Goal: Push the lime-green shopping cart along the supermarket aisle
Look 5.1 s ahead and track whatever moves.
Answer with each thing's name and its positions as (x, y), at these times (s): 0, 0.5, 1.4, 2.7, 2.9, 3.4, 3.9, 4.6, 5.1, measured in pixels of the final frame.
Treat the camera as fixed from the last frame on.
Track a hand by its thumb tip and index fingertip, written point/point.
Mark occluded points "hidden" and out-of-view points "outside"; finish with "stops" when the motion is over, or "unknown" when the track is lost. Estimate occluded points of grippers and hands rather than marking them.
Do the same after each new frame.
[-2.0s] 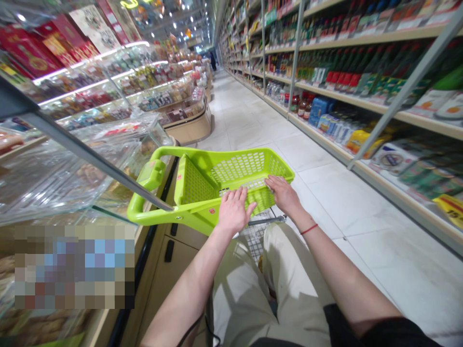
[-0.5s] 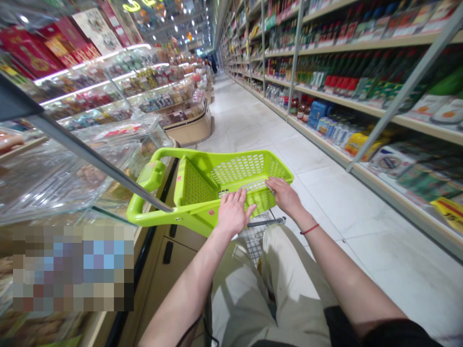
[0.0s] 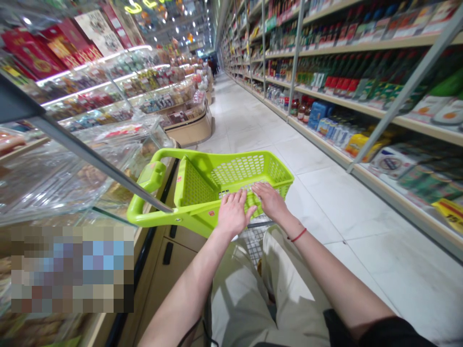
right hand: (261, 195)/(250, 188) (275, 188)/(266, 182) (275, 187)/(266, 182) (277, 189)/(267, 182) (283, 184)/(275, 179) (273, 191)/(262, 184) (288, 184)/(279, 177) (288, 184)/(281, 176) (269, 197)/(257, 185)

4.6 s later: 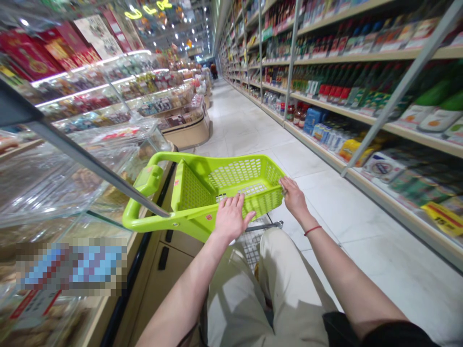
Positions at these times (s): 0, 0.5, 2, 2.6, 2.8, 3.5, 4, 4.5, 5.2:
left hand: (252, 211)/(244, 194) (253, 212)/(244, 195) (231, 218)/(217, 199) (228, 219)/(218, 200) (228, 219)/(218, 200) (228, 221)/(219, 200) (228, 221)/(219, 200) (217, 224)/(206, 200) (218, 226)/(208, 201)
right hand: (284, 188)/(277, 180) (266, 200)/(254, 189) (256, 203)/(245, 192) (270, 200)/(260, 188) (253, 205)/(242, 193) (257, 206)/(247, 192) (237, 210)/(224, 201) (247, 208)/(234, 197) (243, 210)/(229, 198)

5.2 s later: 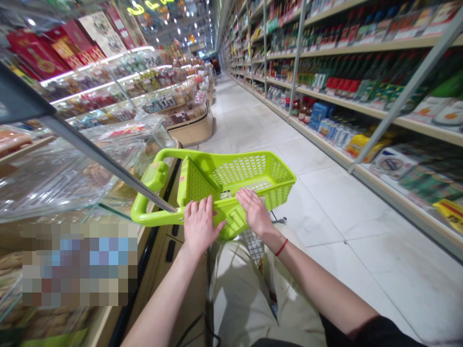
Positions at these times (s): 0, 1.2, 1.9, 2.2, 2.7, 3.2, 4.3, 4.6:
right hand: (248, 205)/(234, 193) (224, 211)/(209, 200) (231, 208)/(219, 198) (231, 207)/(217, 198) (233, 208)/(220, 198) (249, 201)/(237, 193) (230, 209)/(217, 199) (231, 209)/(218, 199)

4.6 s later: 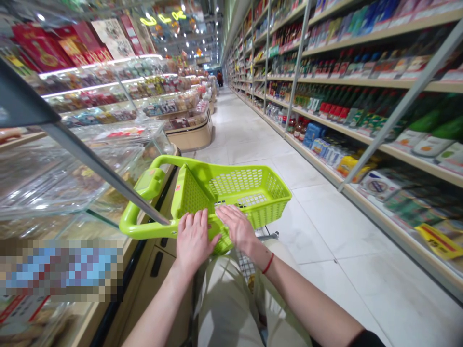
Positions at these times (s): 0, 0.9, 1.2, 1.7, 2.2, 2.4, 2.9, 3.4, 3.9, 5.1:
right hand: (227, 222)/(215, 211) (240, 220)/(227, 210) (241, 219)/(229, 208) (236, 218)/(226, 210) (224, 223)/(214, 211) (225, 223)/(213, 212) (243, 219)/(231, 208) (251, 217)/(237, 208) (241, 220)/(228, 210) (262, 216)/(248, 204)

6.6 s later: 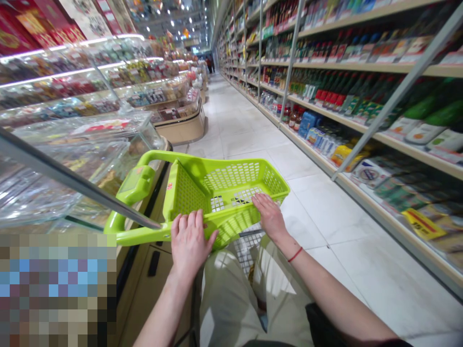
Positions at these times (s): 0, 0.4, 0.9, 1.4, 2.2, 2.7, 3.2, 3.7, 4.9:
right hand: (265, 210)/(250, 198) (245, 214)/(231, 203) (260, 208)/(247, 197) (252, 208)/(239, 202) (254, 210)/(240, 201) (259, 209)/(246, 198) (259, 211)/(244, 199) (250, 212)/(236, 203) (219, 225)/(205, 214)

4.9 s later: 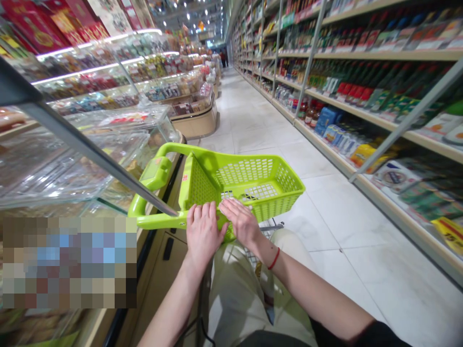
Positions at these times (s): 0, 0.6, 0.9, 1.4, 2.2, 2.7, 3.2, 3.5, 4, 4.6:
left hand: (225, 221)/(216, 203) (226, 221)/(215, 203) (226, 221)/(215, 202) (226, 221)/(215, 202) (226, 220)/(216, 202) (226, 220)/(215, 202) (241, 223)/(232, 200) (242, 223)/(234, 198) (242, 224)/(241, 200) (242, 224)/(241, 200)
right hand: (231, 217)/(218, 205) (237, 216)/(224, 205) (234, 217)/(224, 204) (255, 213)/(242, 201) (251, 215)/(238, 201) (270, 211)/(253, 199) (245, 216)/(233, 202) (267, 212)/(252, 199) (266, 213)/(249, 200) (276, 213)/(259, 197)

